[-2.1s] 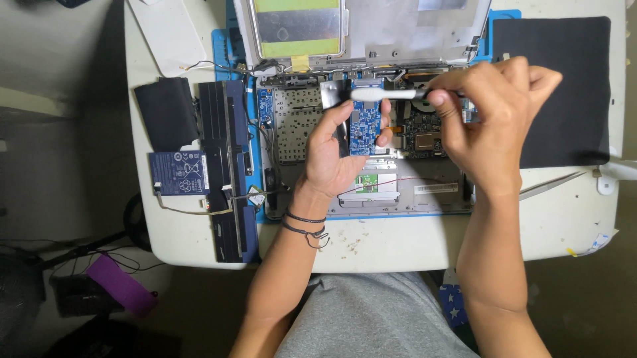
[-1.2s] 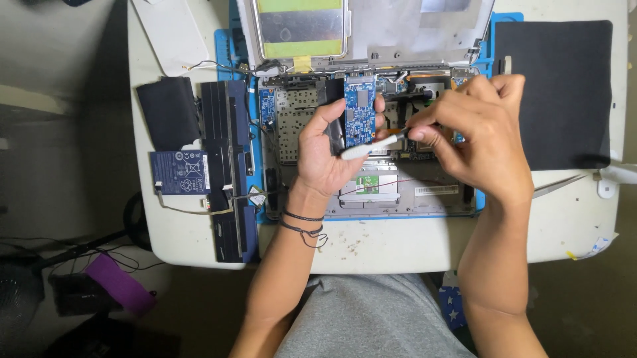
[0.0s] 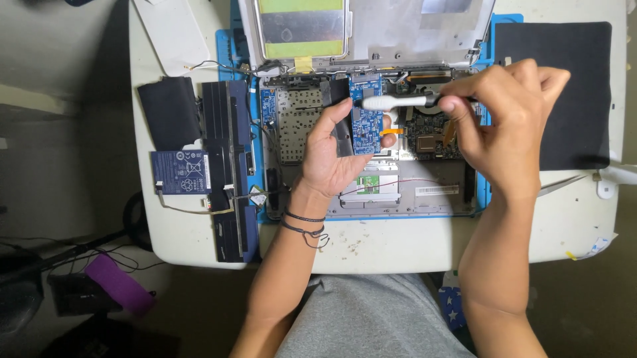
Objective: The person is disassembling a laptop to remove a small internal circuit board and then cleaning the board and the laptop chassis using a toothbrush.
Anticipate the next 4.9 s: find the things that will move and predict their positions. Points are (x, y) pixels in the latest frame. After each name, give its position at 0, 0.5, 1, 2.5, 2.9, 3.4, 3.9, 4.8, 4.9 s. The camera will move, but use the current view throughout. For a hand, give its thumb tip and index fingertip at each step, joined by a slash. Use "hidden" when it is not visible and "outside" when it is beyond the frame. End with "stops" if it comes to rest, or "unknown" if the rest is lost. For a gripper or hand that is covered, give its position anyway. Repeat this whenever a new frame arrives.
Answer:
small blue circuit board: (365, 117) (369, 119) (356, 112) (355, 117) (353, 116) (352, 115) (367, 119) (353, 117) (354, 116)
white and black toothbrush: (430, 100) (436, 98) (416, 136) (405, 102) (408, 95) (427, 88) (426, 86) (432, 95) (433, 88)
left hand: (350, 100)/(373, 98) (353, 104)/(383, 101) (339, 96)/(367, 97) (354, 98)/(387, 78) (338, 97)/(382, 69) (336, 100)/(380, 70) (352, 106)/(387, 74) (339, 101)/(358, 97) (342, 103)/(352, 109)
right hand: (444, 91)/(449, 103) (449, 89)/(457, 101) (420, 128)/(427, 129) (413, 96)/(416, 100) (419, 90)/(423, 97) (440, 80)/(443, 91) (443, 80)/(439, 94) (443, 87)/(445, 99) (448, 79)/(448, 93)

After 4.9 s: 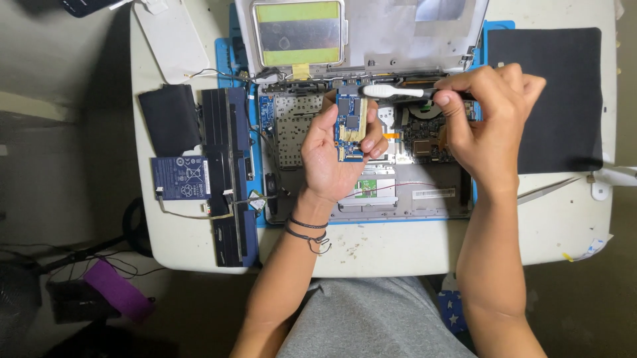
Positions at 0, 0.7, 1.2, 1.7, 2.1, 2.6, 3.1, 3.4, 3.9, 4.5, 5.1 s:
small blue circuit board: (350, 121) (353, 119) (340, 117) stops
white and black toothbrush: (428, 93) (404, 118) (411, 121) (401, 131) (403, 132) (393, 134) (404, 130) (411, 125) (398, 134) (395, 136) (417, 117)
left hand: (339, 108)/(349, 114) (338, 106)/(362, 99) (324, 101)/(350, 99) (322, 101)/(348, 97) (322, 102)/(349, 99) (323, 102)/(351, 100) (322, 101)/(349, 99) (322, 102)/(346, 97) (319, 101)/(348, 97) (320, 100)/(351, 100) (322, 102)/(345, 94)
right hand: (441, 85)/(442, 98) (411, 111)/(419, 116) (418, 114)/(427, 116) (405, 125)/(415, 124) (407, 126)/(419, 123) (400, 128)/(409, 126) (409, 122)/(422, 124) (419, 115)/(434, 120) (403, 129)/(417, 128) (398, 132)/(411, 129) (434, 104)/(440, 117)

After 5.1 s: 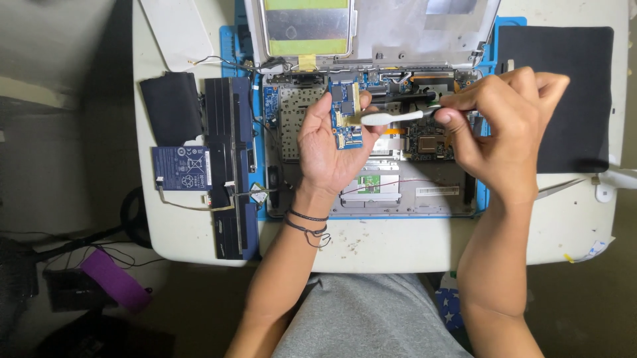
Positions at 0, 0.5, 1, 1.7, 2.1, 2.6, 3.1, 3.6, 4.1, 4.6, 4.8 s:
small blue circuit board: (345, 108) (351, 111) (344, 109) (339, 108) (340, 109) (346, 114) (346, 120) (352, 120) (335, 114) (365, 122) (380, 123)
white and black toothbrush: (427, 113) (408, 117) (417, 120) (411, 122) (408, 125) (399, 117) (392, 107) (397, 117) (390, 130) (435, 118) (446, 117)
left hand: (329, 95)/(353, 87) (335, 98)/(359, 90) (328, 93)/(353, 92) (322, 92)/(349, 92) (321, 93)/(349, 90) (334, 98)/(335, 82) (338, 101)/(342, 98) (343, 110)/(348, 104) (335, 117)/(336, 94) (346, 132)/(354, 108) (362, 131)/(370, 111)
right hand: (445, 100)/(451, 114) (417, 101)/(429, 114) (425, 110)/(435, 117) (420, 117)/(427, 119) (416, 118)/(423, 121) (380, 134)/(399, 97) (375, 107)/(366, 82) (367, 116)/(364, 90) (365, 135)/(362, 99) (395, 126)/(396, 99) (419, 123)/(415, 102)

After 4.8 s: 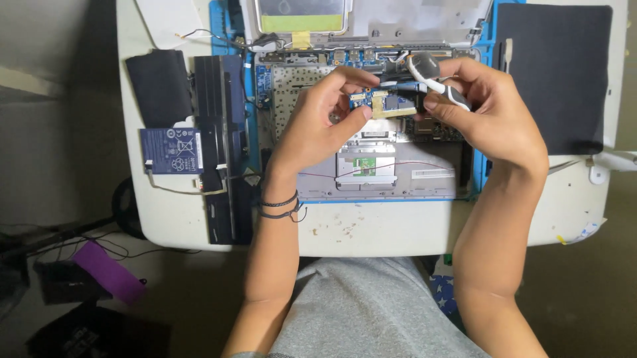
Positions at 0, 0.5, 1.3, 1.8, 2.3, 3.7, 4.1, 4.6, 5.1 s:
small blue circuit board: (386, 101) (395, 100) (320, 85) (300, 87) (304, 85) (293, 87) (293, 89) (296, 92) (303, 105)
white and black toothbrush: (454, 95) (461, 101) (433, 98) (432, 100) (377, 105) (363, 97) (363, 103) (403, 98) (377, 121)
left hand: (368, 109)/(376, 87) (369, 106)/(375, 78) (312, 87)/(309, 82) (293, 95)/(287, 87) (304, 97)/(292, 92) (302, 108)/(283, 89) (287, 102)/(283, 84) (293, 94)/(287, 65) (304, 99)/(295, 91)
right hand: (426, 102)/(423, 80) (429, 105)/(432, 88) (411, 97)/(409, 69) (418, 102)/(409, 74) (392, 105)/(373, 74) (380, 86)/(384, 85) (381, 104)/(371, 83) (406, 98)/(389, 90) (376, 114)/(362, 108)

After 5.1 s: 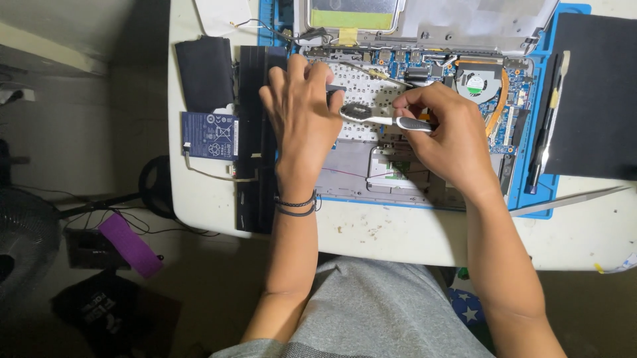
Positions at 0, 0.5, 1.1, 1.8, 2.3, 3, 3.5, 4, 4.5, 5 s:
small blue circuit board: (334, 101) (337, 126) (347, 114) (348, 123) (352, 126) stops
white and black toothbrush: (410, 123) (411, 125) (428, 115) (436, 112) (436, 113) (414, 132) (412, 133) (426, 124) (398, 140) (419, 127)
left hand: (336, 95)/(328, 87) (326, 97)/(328, 100) (339, 78)/(341, 72) (332, 110)/(330, 103) (357, 143)/(363, 116) (356, 140)/(361, 129) (352, 140)/(359, 130) (354, 146)/(360, 119) (368, 141)/(373, 120) (368, 127)/(375, 118)
right hand: (410, 116)/(396, 108) (405, 114)/(396, 109) (427, 111)/(411, 101) (425, 98)/(423, 95) (423, 99)/(422, 95) (400, 117)/(401, 112) (399, 116)/(396, 112) (412, 107)/(407, 104) (388, 129)/(384, 120) (408, 110)/(398, 109)

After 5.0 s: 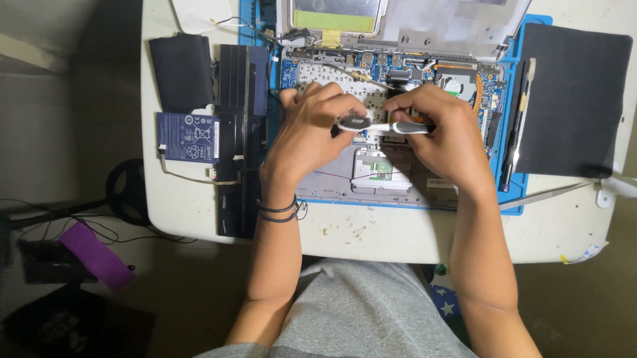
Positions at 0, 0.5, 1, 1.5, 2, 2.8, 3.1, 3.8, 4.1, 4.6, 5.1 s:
white and black toothbrush: (405, 127) (384, 140) (378, 131) (376, 128) (381, 126) (381, 128) (375, 128) stops
right hand: (394, 111)/(385, 110) (370, 126)/(365, 116) (371, 127)/(368, 115) (370, 133)/(370, 120) (372, 130)/(374, 118) (374, 132)/(374, 120) (372, 133)/(368, 120) (374, 133)/(368, 121) (373, 134)/(368, 121) stops

